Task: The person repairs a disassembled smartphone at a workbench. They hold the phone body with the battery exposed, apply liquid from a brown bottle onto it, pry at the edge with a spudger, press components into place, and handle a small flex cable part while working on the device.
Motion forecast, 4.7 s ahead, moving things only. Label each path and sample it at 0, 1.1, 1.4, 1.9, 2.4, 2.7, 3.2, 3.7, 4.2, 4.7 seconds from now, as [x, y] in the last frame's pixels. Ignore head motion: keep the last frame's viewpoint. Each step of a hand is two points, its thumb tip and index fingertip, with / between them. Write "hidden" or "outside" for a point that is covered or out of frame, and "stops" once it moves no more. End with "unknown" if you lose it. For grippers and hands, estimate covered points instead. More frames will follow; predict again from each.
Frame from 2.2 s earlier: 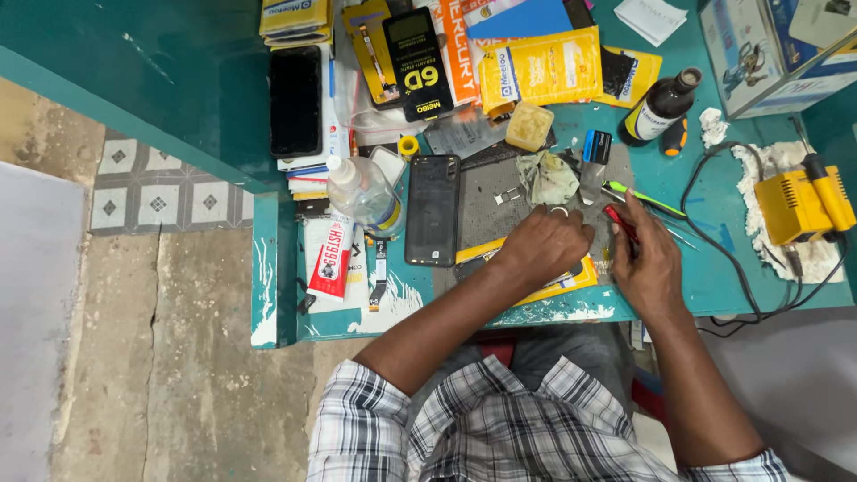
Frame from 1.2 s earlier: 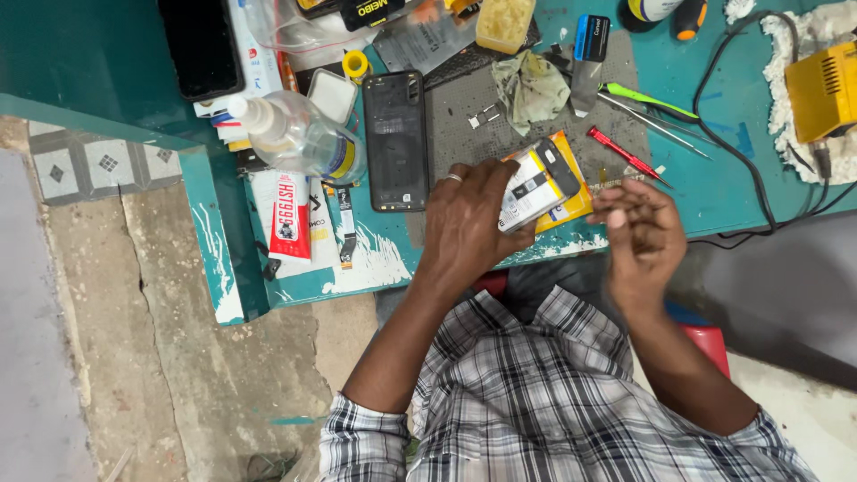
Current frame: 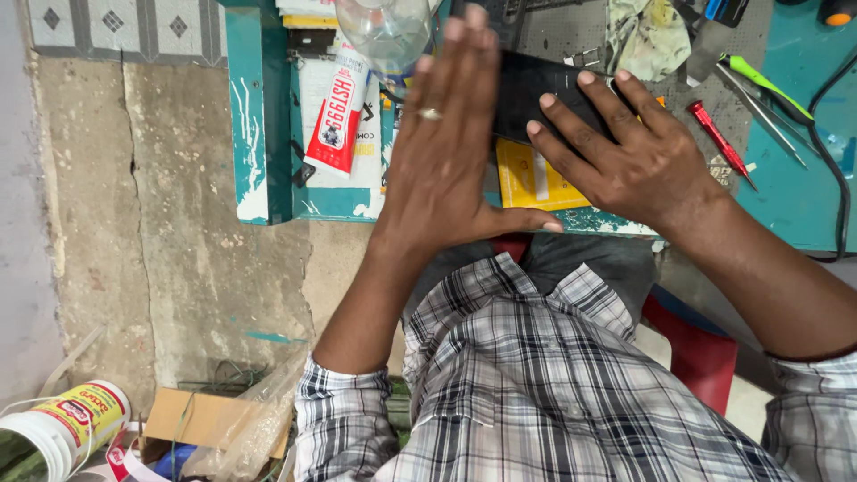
opened phone body with exposed battery: [552, 104] [597, 122] [576, 154] [588, 177] [532, 156] [534, 170] [545, 178] [541, 176] [543, 161] [517, 133]
black phone speaker cover: hidden [587, 43] [599, 76] [680, 134] [622, 152] [624, 144] [622, 135] [625, 133] [633, 141] [666, 128]
left hand: [559, 230]/[472, 46] [570, 158]/[554, 111] [582, 176]/[582, 134] [451, 179]/[569, 140] [574, 184]/[543, 111] [579, 193]/[556, 125] [583, 197]/[569, 142] [573, 203]/[569, 194] [585, 179]/[567, 116] [563, 160]/[534, 90]
right hand: [566, 154]/[537, 126] [626, 170]/[630, 133] [611, 194]/[617, 168] [649, 180]/[675, 121] [619, 166]/[641, 130] [612, 165]/[633, 127] [605, 159]/[628, 123] [604, 150]/[632, 130] [618, 143]/[643, 138] [692, 100]/[707, 90]

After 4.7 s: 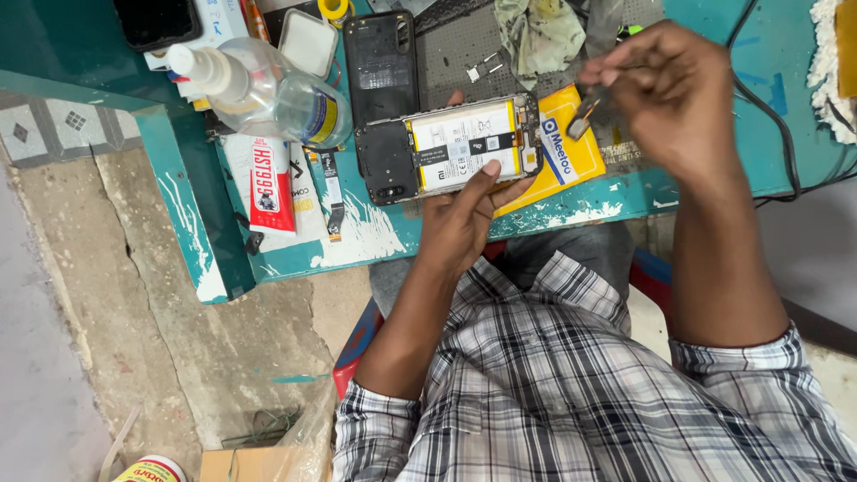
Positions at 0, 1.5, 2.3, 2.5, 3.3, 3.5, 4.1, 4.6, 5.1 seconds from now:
opened phone body with exposed battery: [450, 147] [515, 168] [519, 159] [523, 158] [529, 159] [528, 160] [549, 151] [528, 163] [523, 164]
black phone speaker cover: [587, 111] [632, 88] stops
long metal tweezers: [679, 74] [679, 74] [679, 74] [679, 74] [679, 74] [679, 74] [679, 74] [673, 52] [852, 3]
small phone circuit board: [526, 123] [573, 130] [576, 131] [575, 129] hidden hidden [570, 134] stops
left hand: [498, 165]/[455, 102] [488, 254]/[440, 207] [488, 231]/[457, 183] [512, 218]/[490, 158] [533, 205]/[515, 146] [533, 205]/[515, 146] [555, 200]/[553, 116] [549, 196]/[559, 117] [555, 196]/[564, 126]
right hand: [609, 75]/[618, 64] [587, 150]/[594, 134] [563, 189]/[597, 135] [578, 165]/[596, 131] [574, 130]/[579, 127] [568, 126]/[577, 123] [676, 124]/[687, 119] [697, 74]/[689, 56] [784, 28]/outside

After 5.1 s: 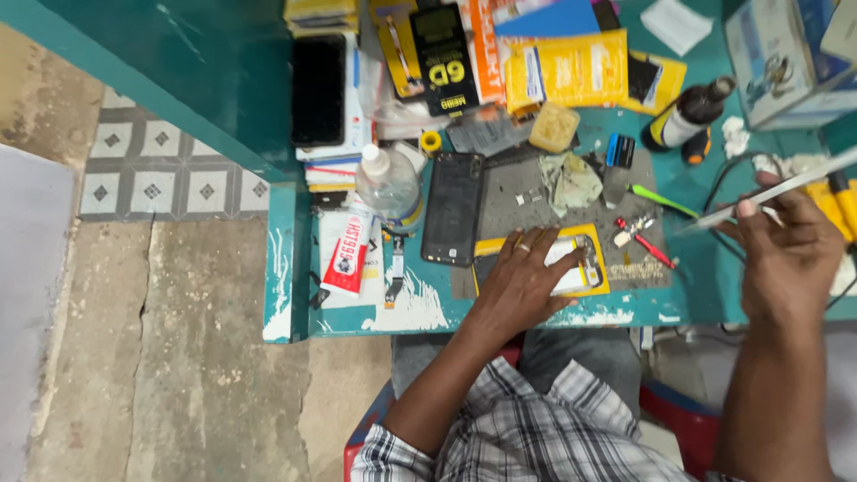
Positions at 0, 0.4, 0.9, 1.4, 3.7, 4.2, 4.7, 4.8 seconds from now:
long metal tweezers: [777, 190] [677, 226] [673, 219] [647, 217] [652, 229] [643, 229] stops
small orange and clear plastic packet: [486, 60] hidden hidden hidden [603, 49] [512, 291] [510, 308] [509, 306]
left hand: [573, 305]/[584, 249] [565, 311]/[573, 260] [569, 312]/[575, 258] [568, 309]/[588, 258] [643, 72]/outside [515, 315]/[520, 303] [513, 311]/[499, 290] [514, 310]/[508, 298]
right hand: [740, 204]/[756, 180] [640, 246]/[674, 219] [623, 243]/[664, 222] [611, 237]/[641, 216] [660, 271]/[666, 254] [552, 306]/[554, 281] [545, 305]/[548, 294] [547, 305]/[547, 297]

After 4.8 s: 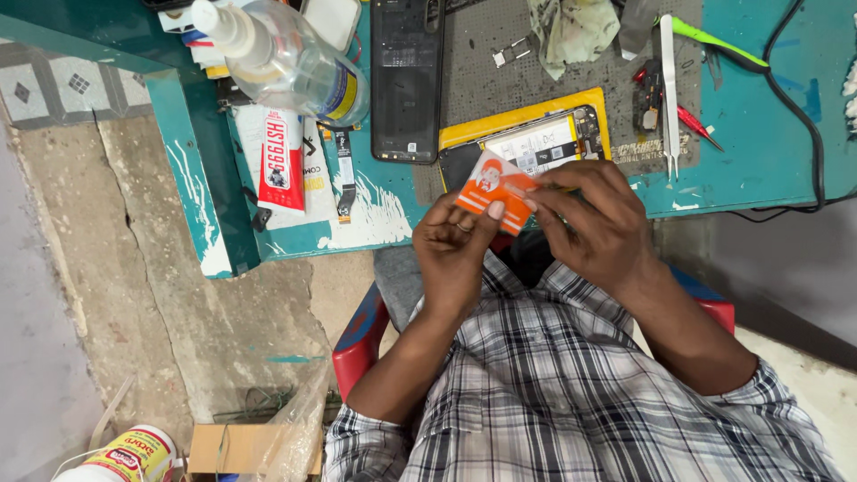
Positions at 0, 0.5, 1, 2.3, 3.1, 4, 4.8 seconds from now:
small orange and clear plastic packet: [498, 191] [503, 193] [480, 167] [504, 151] [513, 171] [495, 185] [513, 157]
left hand: [496, 207]/[490, 193] [499, 203]/[500, 190] [485, 180]/[428, 130] [492, 161]/[483, 104] [501, 169]/[500, 142] [511, 181]/[506, 166] [521, 152]/[519, 138]
right hand: [534, 202]/[534, 194] [543, 190]/[544, 186] [611, 157]/[618, 150] [673, 120]/[678, 112] [536, 173]/[542, 157] [528, 185]/[531, 166] [560, 124]/[571, 111]

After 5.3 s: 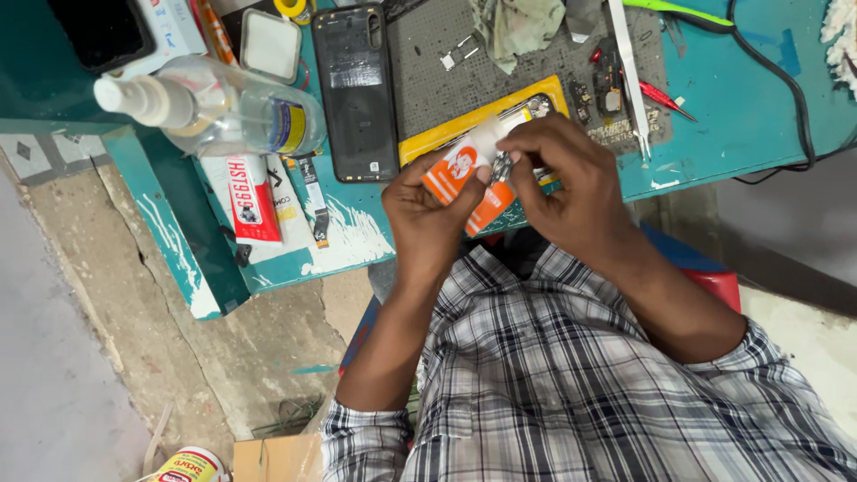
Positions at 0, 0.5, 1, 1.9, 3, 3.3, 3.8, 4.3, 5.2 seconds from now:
opened phone body with exposed battery: [509, 126] [509, 126] [509, 126] [509, 126] [509, 126] [509, 126] [509, 126] [514, 154] [502, 156]
small orange and clear plastic packet: [470, 179] [493, 223] [469, 239] [467, 243] [495, 239] [504, 219] [684, 13] stops
small phone circuit board: [502, 165] [514, 222] [555, 140] [555, 133] [547, 123] [547, 123] [547, 123] [545, 123] [506, 74]
left hand: [482, 172]/[467, 149] [495, 229]/[483, 204] [465, 241]/[452, 214] [466, 246]/[454, 226] [451, 216]/[475, 232] [489, 245]/[481, 226] [456, 247]/[445, 258] [526, 193]/[517, 136] [513, 202]/[494, 120]
right hand: [516, 158]/[506, 148] [531, 227]/[518, 205] [565, 157]/[578, 156] [552, 148]/[573, 138] [525, 241]/[519, 225] [551, 222]/[552, 207] [679, 106]/[704, 87] [561, 148]/[570, 140] [578, 160]/[589, 138]

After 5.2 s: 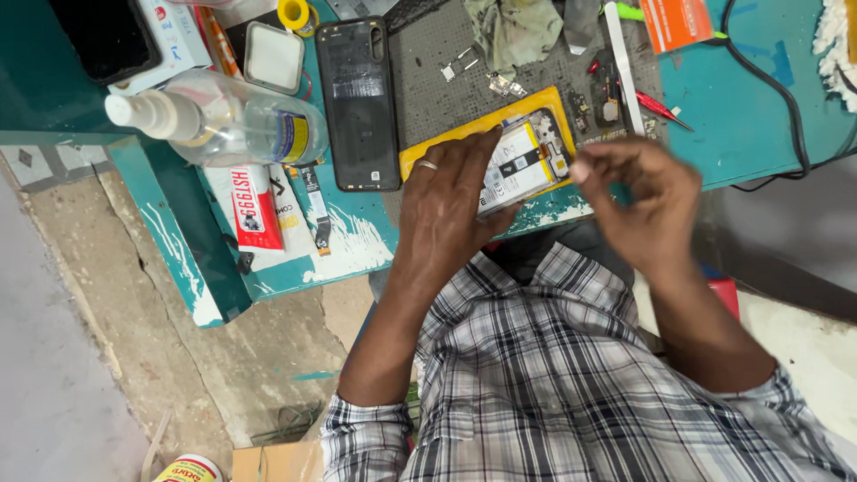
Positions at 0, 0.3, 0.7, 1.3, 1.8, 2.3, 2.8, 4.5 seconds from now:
opened phone body with exposed battery: [502, 166] [510, 164] [496, 219] [502, 255] [504, 257] [508, 250] [524, 244] [521, 236]
left hand: [513, 209]/[493, 129] [514, 213]/[493, 134] [514, 244]/[472, 160] [491, 208]/[511, 207] [480, 214]/[501, 197] [483, 201]/[504, 181] [498, 190]/[522, 162] [503, 184]/[520, 160]
right hand: [577, 168]/[588, 146] [551, 211]/[600, 162] [525, 223]/[535, 156] [532, 240]/[525, 167] [535, 237]/[526, 162] outside unknown

